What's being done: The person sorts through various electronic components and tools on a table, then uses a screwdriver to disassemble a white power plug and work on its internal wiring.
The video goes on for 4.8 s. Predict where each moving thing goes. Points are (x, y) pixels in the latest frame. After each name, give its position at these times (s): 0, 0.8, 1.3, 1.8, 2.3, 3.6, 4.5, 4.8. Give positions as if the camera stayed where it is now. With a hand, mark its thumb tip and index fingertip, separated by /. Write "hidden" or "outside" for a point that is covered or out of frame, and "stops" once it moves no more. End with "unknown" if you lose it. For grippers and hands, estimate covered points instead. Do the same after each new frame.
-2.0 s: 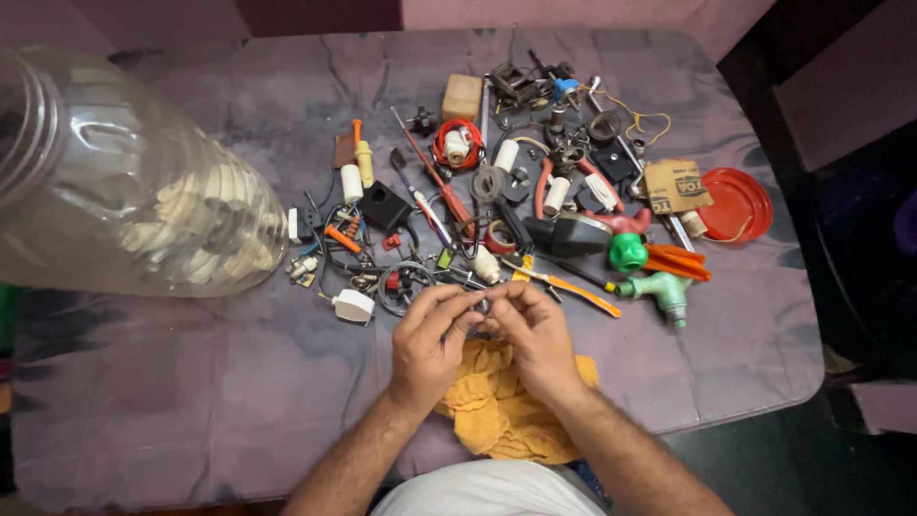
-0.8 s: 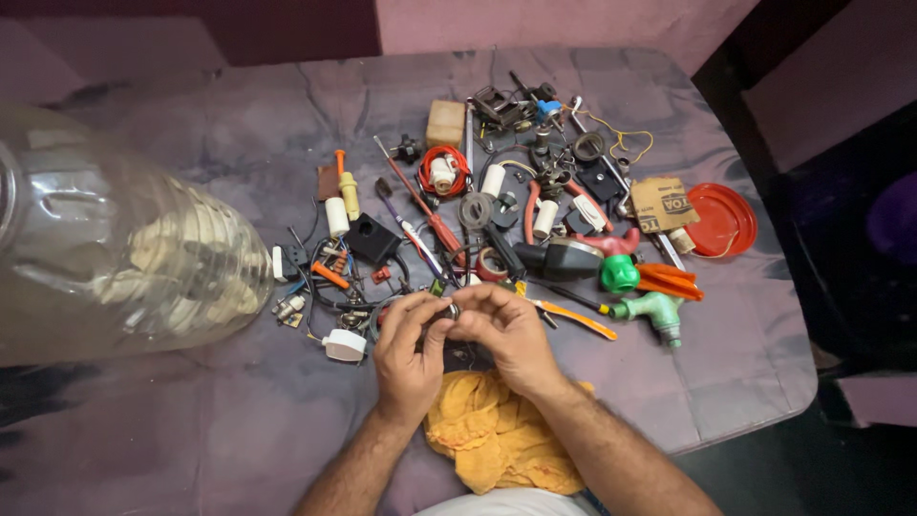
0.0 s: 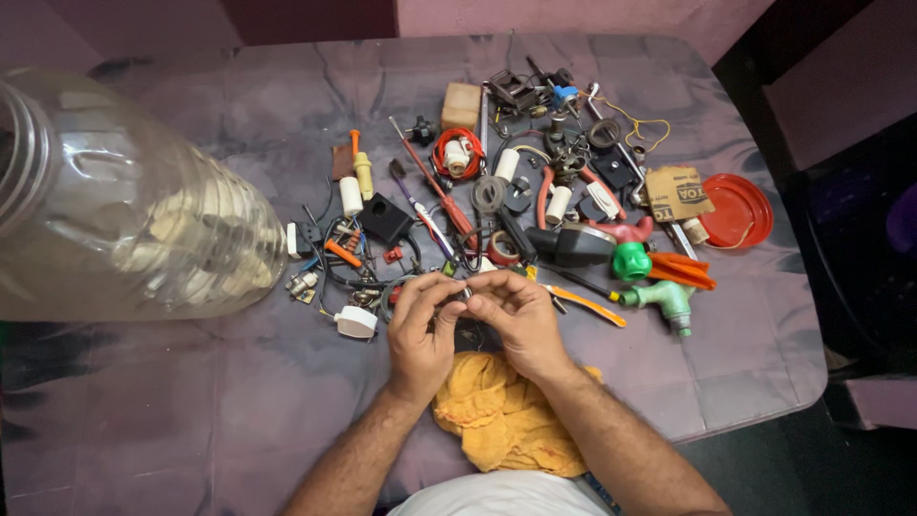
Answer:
small round metal bearing: (464, 292) (462, 291) (456, 289) (461, 294) (465, 294) (468, 298) (471, 300) (482, 304)
left hand: (465, 302)/(456, 285) (453, 293)/(450, 286) (444, 292)/(455, 289) (452, 292)/(457, 293) (459, 297)/(455, 287) (463, 307)/(465, 291) (464, 308)/(464, 290) (481, 317)/(475, 295)
right hand: (474, 301)/(473, 284) (477, 303)/(480, 279) (487, 297)/(478, 273) (482, 300)/(474, 279) (474, 305)/(472, 282) (475, 310)/(483, 297) (480, 302)/(482, 288) (498, 290)/(481, 301)

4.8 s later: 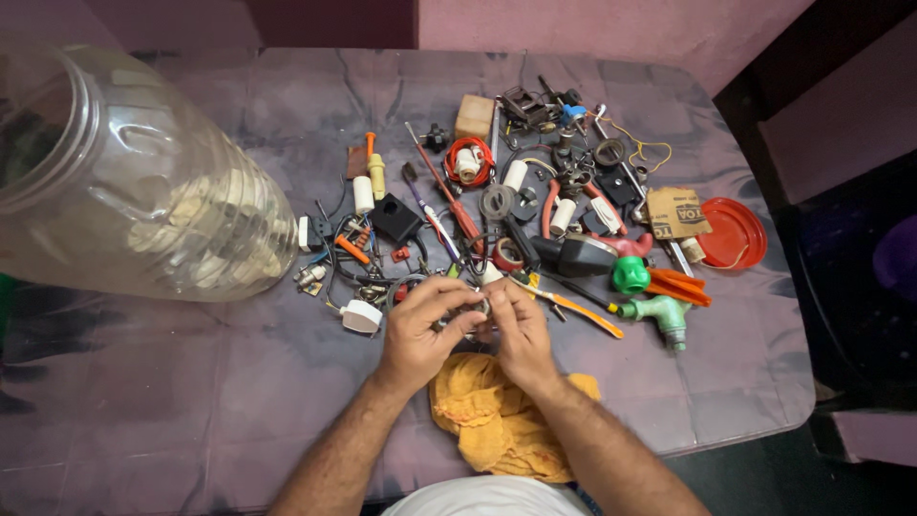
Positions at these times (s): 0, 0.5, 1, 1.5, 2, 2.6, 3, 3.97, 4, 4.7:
left hand: (481, 317)/(475, 295) (483, 325)/(477, 303) (479, 319)/(473, 297) (485, 322)/(476, 298) (478, 319)/(470, 298) (473, 310)/(470, 293) (479, 317)/(469, 294) (326, 284)/(307, 269) (278, 278)/(259, 264) (411, 254)/(406, 236)
right hand: (497, 293)/(480, 304) (501, 297)/(477, 320) (500, 311)/(478, 316) (500, 298)/(478, 318) (494, 295)/(474, 320) (501, 296)/(482, 323) (501, 293)/(483, 324) (478, 301)/(462, 326) (478, 300)/(461, 325) (471, 305)/(472, 333)

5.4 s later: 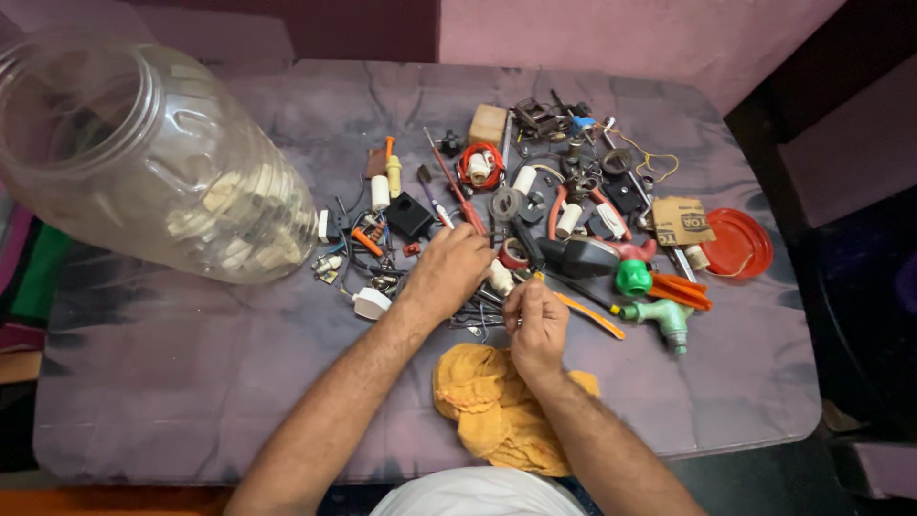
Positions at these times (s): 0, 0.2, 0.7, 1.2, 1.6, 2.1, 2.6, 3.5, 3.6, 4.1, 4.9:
black U-shaped metal clip: hidden (497, 225) (453, 193) (495, 275) (522, 291) (537, 336) (535, 346) (527, 355) (532, 362) (530, 365) (530, 372)
left hand: (489, 274)/(489, 259) (489, 252)/(492, 246) (425, 154)/(427, 146) (419, 218)/(422, 218) (460, 281)/(463, 279) (534, 357)/(529, 305) (525, 362)/(515, 327) (559, 409)/(529, 399) (570, 406)/(555, 360) (570, 403)/(531, 383) (562, 426)/(512, 409)
right hand: (536, 286)/(513, 309) (539, 283)/(515, 306) (534, 281)/(519, 295) (517, 327)/(549, 222) (652, 319)/(600, 244) (638, 273)/(582, 278) (600, 292)/(555, 273) (585, 299)/(502, 306) (598, 303)/(506, 315) (541, 272)/(538, 322) (689, 310)/(516, 297)

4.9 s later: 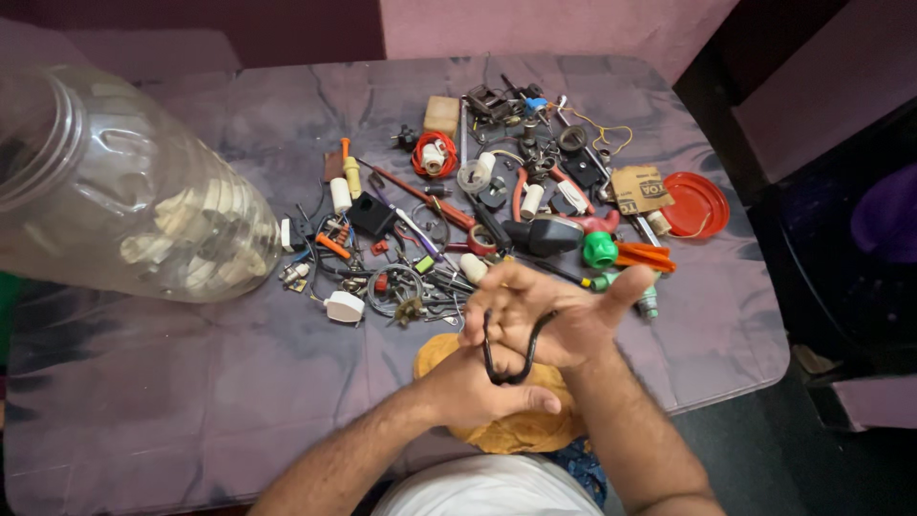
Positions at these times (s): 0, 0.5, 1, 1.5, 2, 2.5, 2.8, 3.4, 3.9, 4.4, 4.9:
black U-shaped metal clip: (510, 358) (500, 336) (501, 324) (495, 325) (464, 306) (406, 292) (374, 319) outside outside hidden hidden
left hand: (549, 408)/(497, 398) (543, 378)/(534, 298) (542, 360)/(514, 314) (539, 359)/(493, 363) (504, 325)/(495, 348) (317, 258)/(361, 254) (281, 295)/(306, 288) outside outside outside (320, 259)/(314, 256)
right hand: (654, 278)/(486, 285) (536, 227)/(497, 281) (525, 211)/(518, 271) (552, 247)/(469, 263) (536, 254)/(451, 246) (432, 310)/(420, 323) (421, 316)/(411, 330) (375, 348)/(365, 309) (374, 359)/(365, 325) (376, 367)/(365, 337) (569, 409)/(573, 393)

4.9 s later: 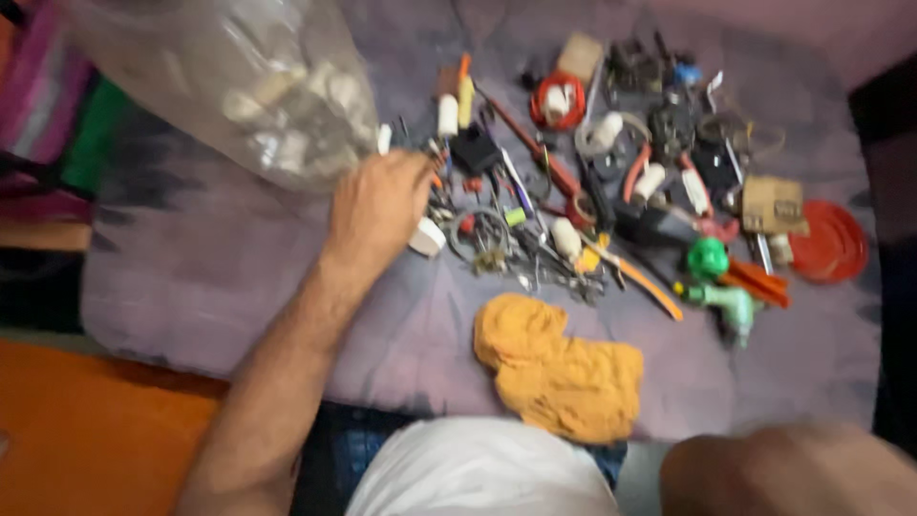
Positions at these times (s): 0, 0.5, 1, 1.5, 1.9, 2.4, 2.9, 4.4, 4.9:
orange plastic wall plug: (434, 179) (434, 179) (444, 163) (516, 261) (539, 245) (540, 246) (595, 229) (533, 192) (532, 196)
orange plastic wall plug: (464, 67) (464, 67) (464, 67) (464, 67) (464, 67) (496, 119) (543, 194) (486, 203) (485, 208)
left hand: (430, 173)/(423, 169) (422, 169)/(428, 165) (428, 162)/(430, 155) (517, 265)/(514, 250) (478, 86)/(473, 82) (468, 30)/(464, 34) (564, 200)/(566, 177) (511, 208)/(507, 186) (512, 209)/(506, 186)
right hand: (673, 408)/(690, 394) (662, 387)/(676, 365) (653, 370)/(673, 336) (536, 270)/(533, 250) (550, 254)/(560, 245) (550, 255)/(559, 246) (600, 237)/(609, 226) (741, 348)/(760, 339) (741, 389)/(765, 375)

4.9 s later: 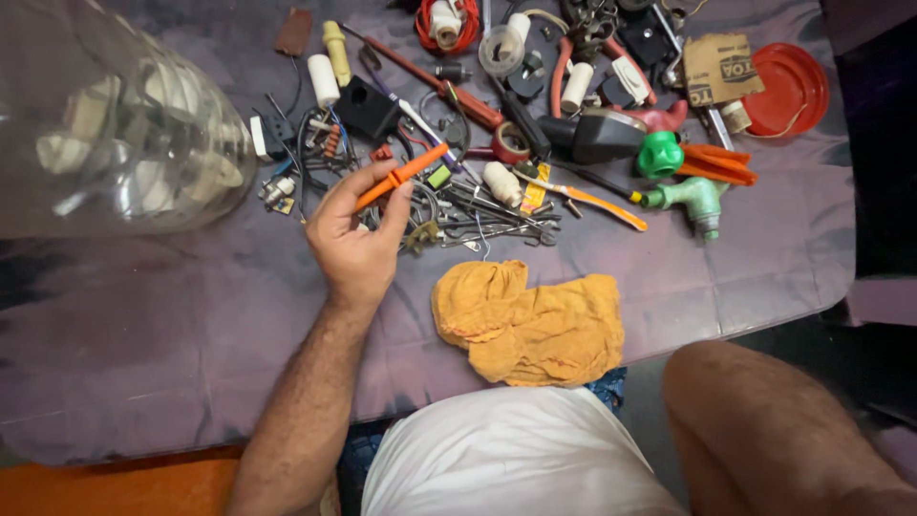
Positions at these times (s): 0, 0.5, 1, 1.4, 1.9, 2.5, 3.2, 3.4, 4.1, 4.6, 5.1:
orange plastic wall plug: (424, 161) (433, 162) (435, 166) (437, 171) (446, 185) (456, 186) (442, 181) (446, 178) (449, 183) (458, 176) (461, 178)
orange plastic wall plug: (377, 189) (386, 190) (382, 188) (388, 188) (403, 187) (411, 190) (401, 190) (405, 184) (432, 190) (438, 188) (442, 191)
left hand: (403, 186)/(386, 162) (409, 185)/(391, 162) (408, 186)/(391, 163) (407, 191)/(398, 165) (400, 193)/(402, 173) (416, 196)/(414, 179) (418, 196)/(417, 178) (398, 186)/(408, 176) (426, 195)/(418, 174) (430, 198)/(433, 169) (435, 201)/(438, 184)
right hand: (677, 361)/(697, 350) (647, 345)/(669, 329) (517, 198)/(523, 161) (452, 180)/(444, 154) (450, 183)/(450, 168) (442, 188)/(445, 181) (440, 202)/(449, 168) (447, 189)/(448, 166) (448, 199)/(465, 193) (449, 195)/(449, 158) (452, 193)/(452, 163)

